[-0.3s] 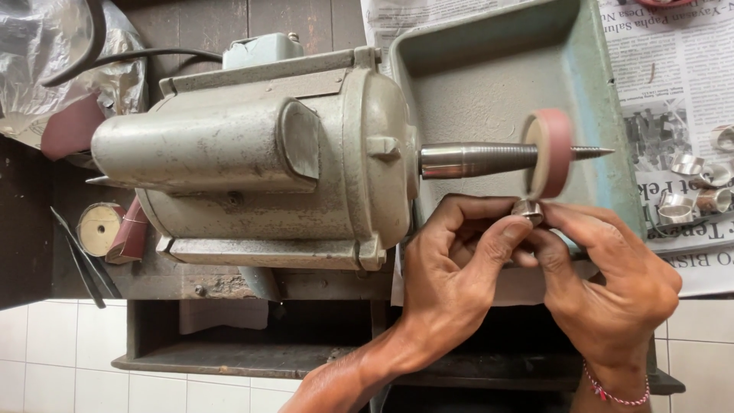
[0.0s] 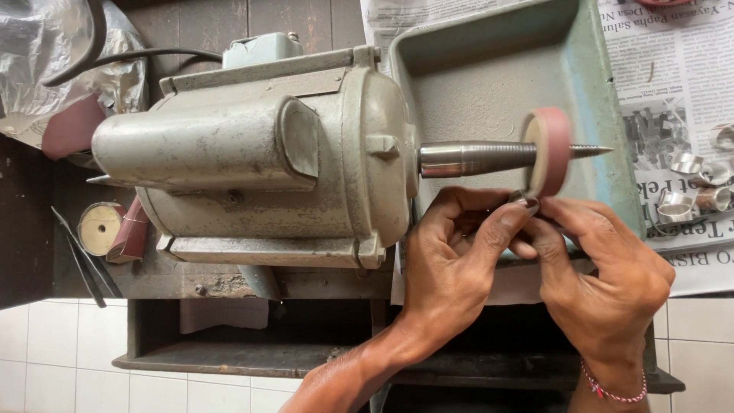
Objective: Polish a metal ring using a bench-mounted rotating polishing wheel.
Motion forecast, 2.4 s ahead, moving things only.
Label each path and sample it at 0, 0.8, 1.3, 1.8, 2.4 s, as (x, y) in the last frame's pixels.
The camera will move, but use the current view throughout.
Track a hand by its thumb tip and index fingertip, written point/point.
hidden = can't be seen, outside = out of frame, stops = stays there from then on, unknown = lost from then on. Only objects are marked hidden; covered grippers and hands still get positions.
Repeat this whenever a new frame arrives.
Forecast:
silver metal ring: (526, 203) (529, 218) (539, 234) (541, 236) (537, 230)
left hand: (518, 209)/(510, 200) (522, 226)/(528, 211) (533, 240)/(543, 213) (545, 251)/(545, 211) (537, 248)/(538, 209)
right hand: (536, 208)/(540, 200) (538, 222)/(548, 222) (556, 238)/(557, 241) (552, 230)/(554, 239) (549, 234)/(551, 235)

